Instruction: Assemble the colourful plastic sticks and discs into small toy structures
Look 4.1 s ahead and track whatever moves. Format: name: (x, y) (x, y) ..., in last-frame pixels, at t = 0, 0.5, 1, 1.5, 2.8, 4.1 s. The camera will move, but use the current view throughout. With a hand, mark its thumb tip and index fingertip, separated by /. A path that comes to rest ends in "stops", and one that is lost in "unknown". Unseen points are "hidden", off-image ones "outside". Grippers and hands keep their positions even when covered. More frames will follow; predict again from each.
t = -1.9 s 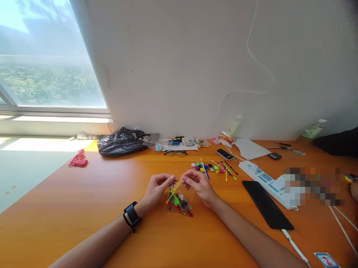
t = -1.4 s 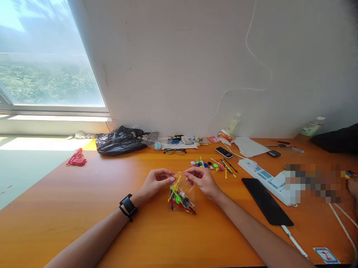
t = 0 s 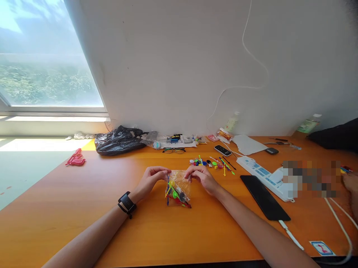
clear bag filled with colourful sticks and discs: (178, 189) (180, 180) (180, 178) (178, 180) (178, 178) (180, 192)
left hand: (169, 173)/(171, 174) (171, 172)/(171, 169) (175, 178)/(171, 182) (173, 175)/(173, 179) (171, 173)/(169, 177) (176, 175)/(177, 175)
right hand: (190, 174)/(187, 179) (183, 174)/(183, 177) (185, 171)/(185, 174) (184, 174)/(182, 177) (184, 171)/(184, 174) (180, 178)/(181, 183)

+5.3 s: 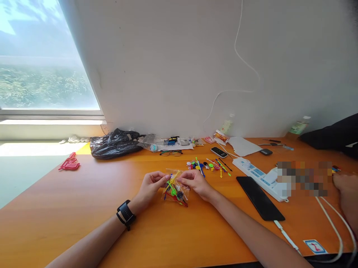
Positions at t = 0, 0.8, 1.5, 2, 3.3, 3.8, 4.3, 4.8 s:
clear bag filled with colourful sticks and discs: (176, 188) (176, 188) (176, 183) (172, 169) (184, 141) stops
empty clear plastic bag: hidden hidden hidden hidden hidden (161, 162) (172, 192) (176, 168)
left hand: (172, 176)/(170, 184) (174, 180)/(175, 182) (169, 176)/(166, 181) (160, 166)/(160, 174) (161, 166)/(159, 175) (152, 160)/(160, 163) (174, 180)/(172, 185) (172, 177)/(172, 181)
right hand: (177, 179)/(179, 184) (180, 178)/(179, 179) (182, 174)/(183, 178) (181, 173)/(181, 175) (157, 149)/(156, 149) (171, 160)/(175, 156) (175, 189)/(178, 193) (179, 180)/(180, 184)

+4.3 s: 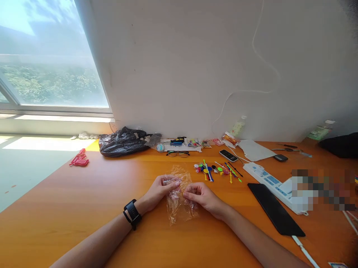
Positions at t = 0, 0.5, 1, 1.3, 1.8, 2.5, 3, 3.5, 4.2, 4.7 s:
empty clear plastic bag: (180, 196) (184, 171) (182, 168) (182, 167) (176, 179) (180, 196) (175, 194) (177, 197) (171, 182) (147, 177)
left hand: (183, 184)/(180, 189) (181, 180)/(180, 184) (176, 176)/(172, 180) (176, 176)/(171, 180) (176, 174)/(171, 184) (178, 186)/(174, 191) (184, 198)/(185, 177) (182, 199)/(183, 180) (175, 185)/(177, 182) (172, 182)/(171, 174)
right hand: (184, 194)/(185, 197) (187, 184)/(188, 188) (188, 185)/(190, 191) (190, 179)/(188, 188) (183, 196)/(185, 202) (192, 180)/(197, 189) (182, 204)/(174, 185) (180, 206)/(178, 182) (194, 187)/(188, 187) (221, 171)/(211, 163)

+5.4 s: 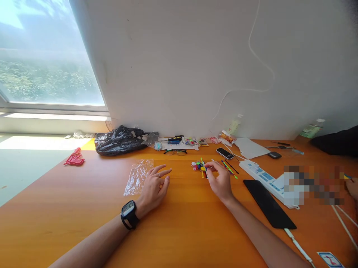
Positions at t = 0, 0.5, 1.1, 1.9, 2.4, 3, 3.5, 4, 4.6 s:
red plastic disc: hidden hidden (191, 170) (185, 175) stops
white plastic disc: (194, 163) (194, 163) (194, 163) (194, 163) hidden hidden hidden (184, 168) (187, 167)
left hand: (168, 178)/(163, 194) (172, 178)/(172, 191) (176, 184)/(170, 195) (182, 169)/(193, 186) (174, 142)/(175, 154) (168, 141)/(170, 154) (174, 160)/(178, 167) (185, 176)/(187, 173) (188, 178)/(190, 168)
right hand: (209, 169)/(204, 169) (214, 172)/(204, 171) (193, 179)/(189, 170) (171, 197)/(183, 208) (175, 144)/(177, 173) (165, 151)/(168, 158) (198, 164)/(195, 159) (191, 160)/(189, 158) (198, 161)/(194, 161)

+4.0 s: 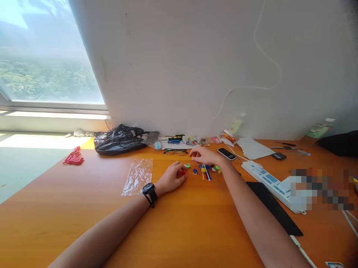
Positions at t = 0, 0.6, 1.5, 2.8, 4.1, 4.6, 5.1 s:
right hand: (192, 160)/(190, 158) (199, 161)/(195, 161) (194, 164)/(191, 162) (196, 174)/(197, 169) (192, 166)/(191, 164) (206, 173)/(203, 169) (202, 173)/(201, 168)

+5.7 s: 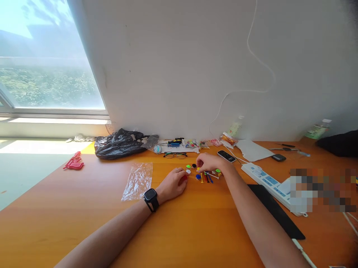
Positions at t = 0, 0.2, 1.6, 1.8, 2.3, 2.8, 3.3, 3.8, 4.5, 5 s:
red plastic disc: (185, 178) (184, 178) (185, 178) (184, 178) (185, 177) (181, 192) (180, 196) stops
red plastic stick: hidden hidden hidden hidden (199, 160) (186, 179) (181, 176) (179, 185) (180, 179) (185, 178)
left hand: (185, 180)/(190, 179) (185, 180)/(190, 180) (185, 180)/(189, 182) (185, 181)/(189, 182) (186, 179)/(191, 177) (184, 196)/(187, 193) (176, 184)/(175, 168) (177, 186)/(176, 189) (172, 181)/(171, 187) (182, 193)/(179, 192)
right hand: (199, 175)/(199, 169) (198, 176)/(197, 169) (205, 169)/(201, 168) (205, 169)/(201, 167) (201, 157)/(200, 158) (192, 174)/(190, 176) (185, 181)/(183, 181) (184, 186)/(184, 191) (189, 173)/(190, 177) (183, 182)/(185, 191)

